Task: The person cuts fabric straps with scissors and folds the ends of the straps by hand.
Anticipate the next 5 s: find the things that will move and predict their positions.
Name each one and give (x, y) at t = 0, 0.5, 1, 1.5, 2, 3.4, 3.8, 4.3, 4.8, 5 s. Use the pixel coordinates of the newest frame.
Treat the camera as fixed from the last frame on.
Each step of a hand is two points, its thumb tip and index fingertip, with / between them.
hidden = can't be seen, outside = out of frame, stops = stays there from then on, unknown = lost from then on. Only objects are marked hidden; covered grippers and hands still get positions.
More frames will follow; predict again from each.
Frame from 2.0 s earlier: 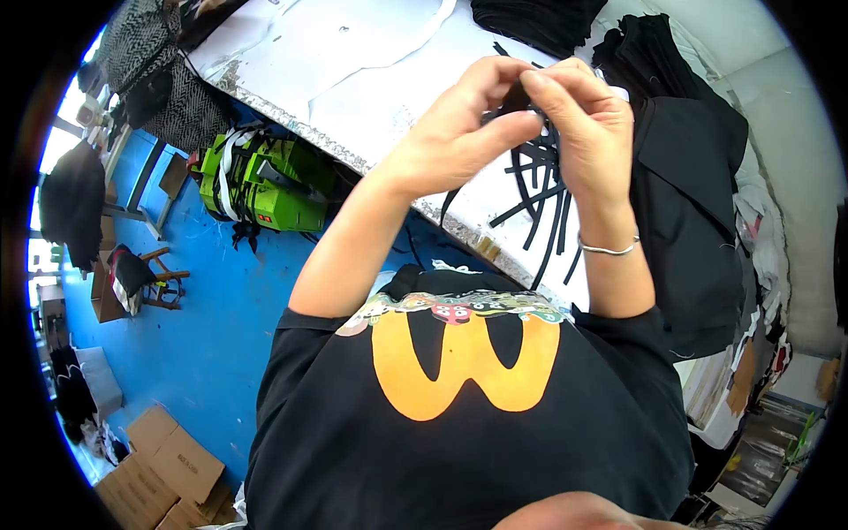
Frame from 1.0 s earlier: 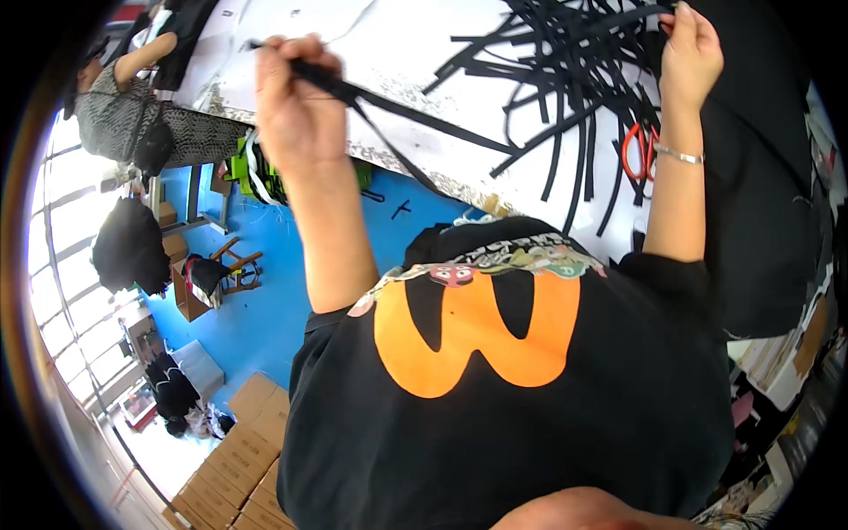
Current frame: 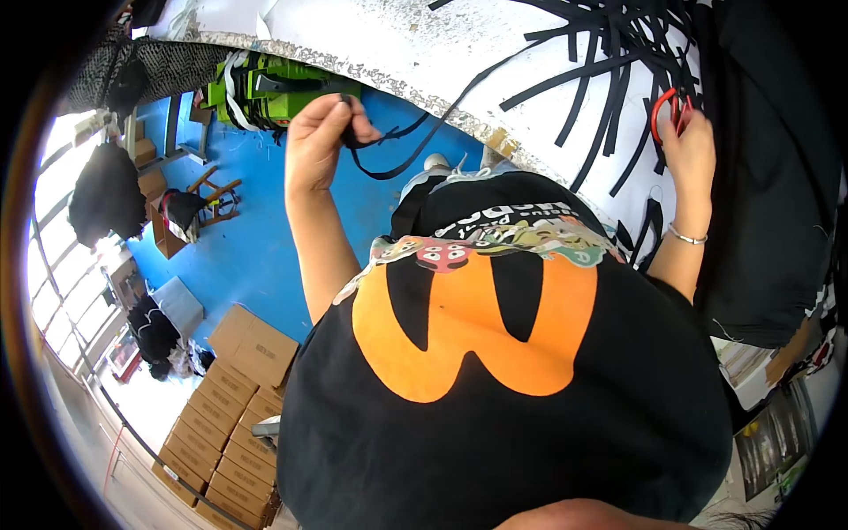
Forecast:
black fabric strap: (371, 156) (422, 165) (433, 160) (424, 170) (422, 170) (183, 226) (165, 265) (136, 316) (145, 208) (140, 176)
red-handled scissors: (669, 111) (675, 103) (540, 127) (520, 110) (516, 111) (548, 78) (560, 79) stops
left hand: (345, 104)/(357, 105) (424, 119)/(427, 123) (440, 124)/(443, 134) (440, 142)/(443, 150) (437, 142)/(438, 149) (119, 182)/(158, 143) (143, 272)/(186, 248) (171, 270)/(233, 254) (198, 180)/(219, 158) (195, 156)/(216, 132)
right hand: (669, 113)/(685, 114) (684, 136)/(684, 122) (564, 124)/(574, 175) (545, 104)/(551, 155) (530, 109)/(553, 153) (520, 69)/(557, 66) (228, 353)/(303, 222) unknown

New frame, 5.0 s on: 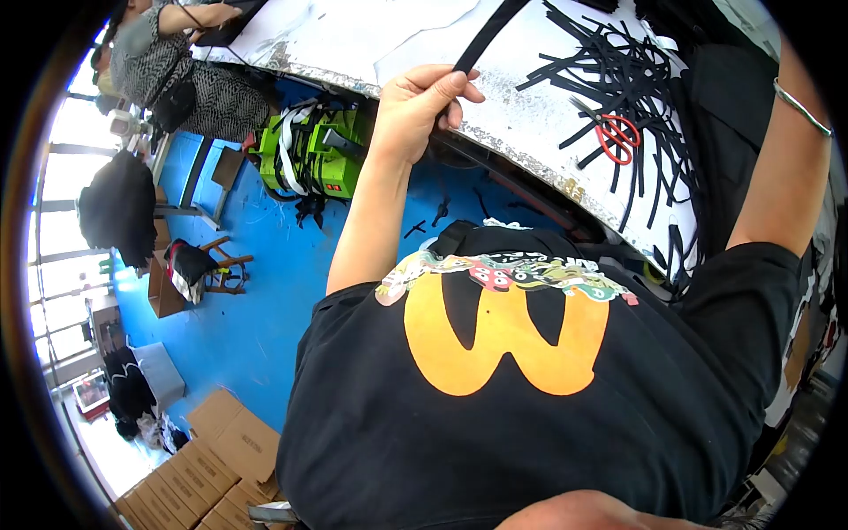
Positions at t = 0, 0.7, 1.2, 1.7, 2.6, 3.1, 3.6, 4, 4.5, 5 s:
black fabric strap: (486, 36) (523, 26) (551, 37) (566, 35) (609, 116) (614, 89) (620, 119) (623, 131) (617, 128) (613, 100)
left hand: (461, 75)/(472, 75) (479, 69)/(495, 72) (497, 61)/(506, 65) (509, 54)/(510, 53) (597, 77)/(600, 67) (607, 74)/(601, 92) (623, 99)/(618, 86) (629, 112)/(630, 93) (610, 110)/(613, 108) (611, 104)/(615, 126)

